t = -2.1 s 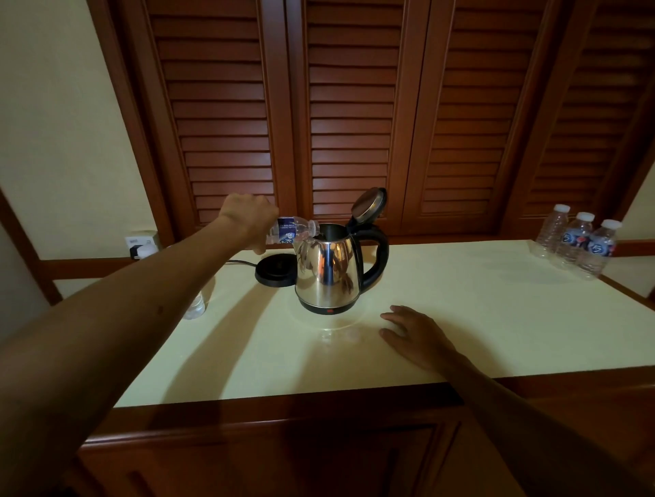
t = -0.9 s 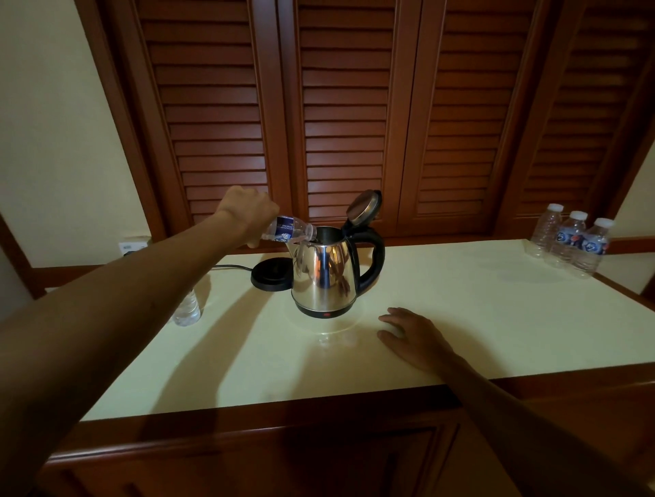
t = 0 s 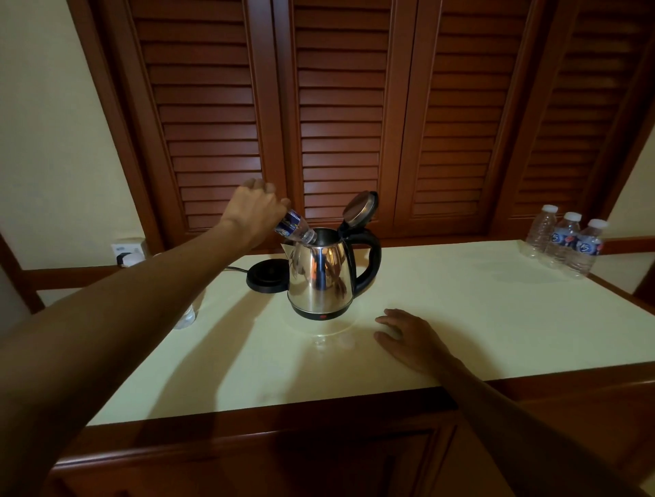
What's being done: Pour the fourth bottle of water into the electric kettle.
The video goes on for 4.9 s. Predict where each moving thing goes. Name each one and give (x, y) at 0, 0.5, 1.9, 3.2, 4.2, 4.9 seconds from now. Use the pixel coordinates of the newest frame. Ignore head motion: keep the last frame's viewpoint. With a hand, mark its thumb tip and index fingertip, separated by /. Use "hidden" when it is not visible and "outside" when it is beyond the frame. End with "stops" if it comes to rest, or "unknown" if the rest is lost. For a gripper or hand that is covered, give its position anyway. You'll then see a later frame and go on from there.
clear plastic water bottle with blue label: (283, 220) (280, 221) (284, 312) (284, 313) (283, 313) (311, 306)
white bottle cap: (345, 341) (345, 341) (339, 340) (282, 277) (279, 278) (310, 275)
left hand: (271, 226)/(278, 198) (263, 228)/(270, 202) (301, 340)/(281, 303) (297, 342)/(291, 313) (298, 342)/(290, 318) (304, 348)/(285, 312)
right hand: (377, 334)/(378, 318) (377, 334)/(378, 318) (332, 352)/(334, 343) (271, 282)/(297, 280) (268, 275)/(272, 271) (304, 307)/(306, 287)

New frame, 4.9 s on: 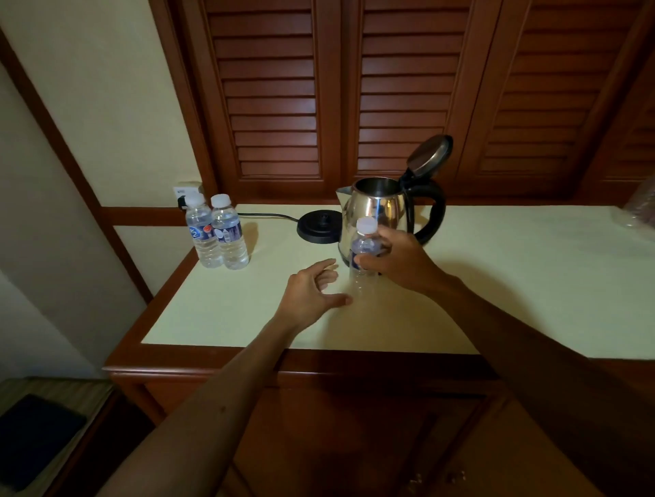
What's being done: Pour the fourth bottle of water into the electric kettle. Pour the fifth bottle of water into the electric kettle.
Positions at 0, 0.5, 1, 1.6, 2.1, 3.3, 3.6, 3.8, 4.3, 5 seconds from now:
clear plastic water bottle with blue label: (365, 258) (582, 257) (645, 214) (620, 199) stops
clear plastic water bottle with blue label: (203, 233) (203, 233) (203, 233) (203, 233) (203, 233) (203, 233) (203, 233) (204, 233) (221, 257) (350, 265)
white bottle cap: (366, 225) (596, 224) outside (636, 170) stops
white bottle cap: (194, 199) (194, 199) (194, 199) (194, 199) (194, 199) (194, 199) (194, 199) (193, 200) (208, 222) (350, 230)
left hand: (353, 300)/(336, 263) (505, 282)/(494, 275) (579, 252)/(562, 244) (573, 253)/(542, 238) (571, 248)/(549, 257) (208, 268)/(191, 254) (226, 253)/(206, 229) (213, 260)/(201, 238) (233, 282)/(211, 258) (358, 299)/(342, 269)
right hand: (357, 259)/(360, 238) (562, 259)/(579, 233) (622, 219)/(634, 210) (596, 219)/(611, 213) (605, 241)/(619, 228) (379, 287)/(384, 277) (379, 287)/(383, 278) (378, 288)/(384, 277) (379, 287)/(384, 279) (390, 260)/(381, 260)

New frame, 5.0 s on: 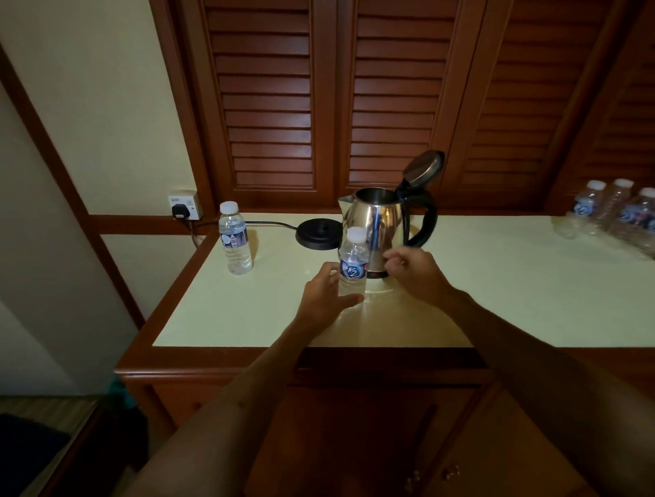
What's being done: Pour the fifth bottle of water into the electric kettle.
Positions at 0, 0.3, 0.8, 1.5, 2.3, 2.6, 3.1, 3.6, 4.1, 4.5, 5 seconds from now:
clear plastic water bottle with blue label: (353, 268) (354, 268) (354, 270) (354, 269) (354, 270) (353, 269) (352, 267) (343, 228) (337, 201) (330, 197) (329, 193)
white bottle cap: (356, 235) (356, 233) (356, 236) (357, 233) (360, 219) (393, 264) (409, 288) stops
left hand: (363, 300)/(346, 272) (363, 299)/(347, 270) (360, 299)/(352, 273) (360, 301)/(355, 276) (362, 299)/(352, 272) (363, 299)/(355, 272) (366, 298)/(355, 274) (354, 255)/(344, 241) (329, 226)/(312, 204) (318, 216)/(319, 183) (317, 206)/(320, 177)
right hand: (391, 263)/(382, 263) (348, 231)/(353, 233) (359, 240)/(345, 234) (365, 237)/(341, 232) (367, 224)/(346, 211) (389, 267)/(385, 266) (408, 287)/(405, 286) stops

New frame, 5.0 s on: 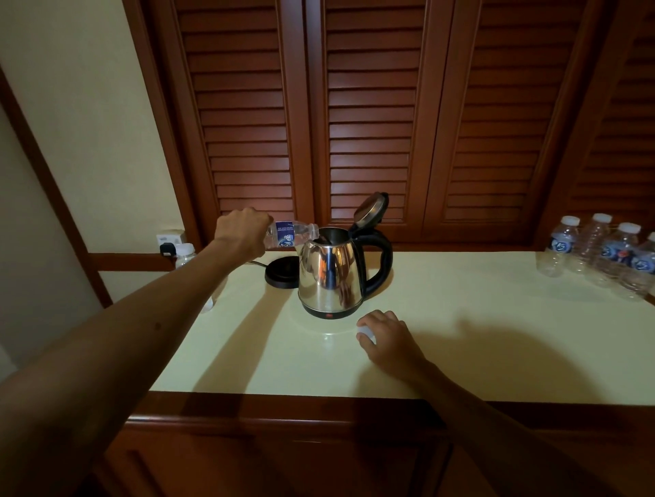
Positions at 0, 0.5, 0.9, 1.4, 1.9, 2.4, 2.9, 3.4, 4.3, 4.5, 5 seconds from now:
clear plastic water bottle with blue label: (278, 235) (280, 232) (280, 230) (285, 226) (290, 220) (296, 216) (288, 253) (286, 309) (287, 312) stops
white bottle cap: (364, 333) (365, 332) (365, 333) (366, 332) (367, 333) (366, 332) (363, 331) (299, 279) (273, 277) (280, 277) (279, 278)
left hand: (263, 248)/(268, 219) (267, 243)/(270, 216) (270, 243)/(271, 215) (270, 235)/(277, 207) (277, 231)/(287, 198) (285, 223)/(296, 194) (297, 286)/(284, 265) (301, 343)/(292, 311) (299, 337)/(294, 316) stops
right hand: (360, 331)/(361, 323) (360, 331)/(361, 323) (361, 331)/(361, 324) (361, 331)/(362, 323) (361, 330)/(361, 322) (362, 331)/(362, 325) (363, 330)/(359, 324) (297, 285)/(299, 264) (263, 283)/(280, 280) (277, 281)/(293, 278) (276, 284)/(291, 282)

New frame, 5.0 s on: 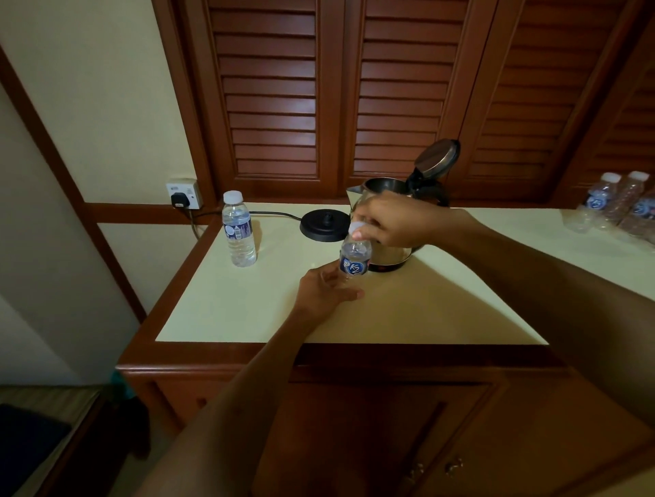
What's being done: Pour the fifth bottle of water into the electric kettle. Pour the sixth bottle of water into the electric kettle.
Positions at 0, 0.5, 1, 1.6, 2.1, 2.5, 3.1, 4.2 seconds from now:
clear plastic water bottle with blue label: (354, 264) (354, 261) (473, 252) (629, 230) (623, 218) stops
clear plastic water bottle with blue label: (238, 231) (238, 231) (238, 231) (238, 231) (238, 231) (238, 231) (238, 231) (267, 237)
white bottle cap: (358, 229) (357, 228) (485, 222) (653, 202) (645, 189) stops
white bottle cap: (232, 197) (232, 197) (232, 197) (232, 197) (232, 197) (232, 197) (232, 197) (262, 203)
left hand: (365, 291)/(352, 269) (365, 295)/(357, 273) (411, 288)/(411, 258) (530, 256)/(520, 242) (532, 248)/(509, 240) (528, 249)/(509, 244) (454, 290)/(452, 288) (285, 253)/(275, 239)
right hand: (351, 235)/(362, 233) (350, 262)/(356, 238) (465, 251)/(472, 243) (611, 237)/(631, 224) (603, 235)/(615, 229) (614, 241)/(634, 236) (476, 282)/(479, 276) (361, 297)/(367, 284)

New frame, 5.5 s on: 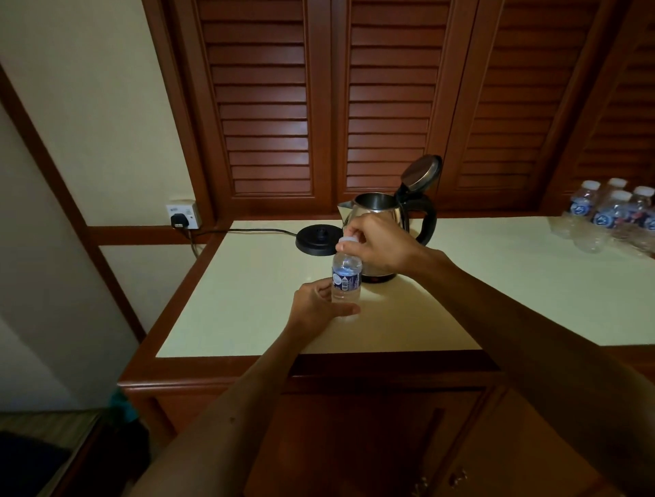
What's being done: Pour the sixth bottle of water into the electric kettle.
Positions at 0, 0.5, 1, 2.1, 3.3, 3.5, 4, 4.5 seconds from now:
clear plastic water bottle with blue label: (346, 280) (349, 279) (349, 280) (347, 276) (345, 212) (346, 207) (342, 202) (341, 200)
white bottle cap: (348, 242) (350, 243) (351, 243) (398, 288) (397, 301) stops
left hand: (359, 310)/(351, 289) (353, 310)/(345, 285) (356, 308)/(347, 283) (355, 305)/(339, 279) (339, 238)/(323, 224) (332, 231)/(316, 212) (326, 228)/(319, 195) (328, 223)/(329, 186)
right hand: (338, 245)/(347, 247) (351, 246)/(338, 233) (358, 243)/(336, 234) (391, 298)/(393, 286) (425, 294)/(419, 281) stops

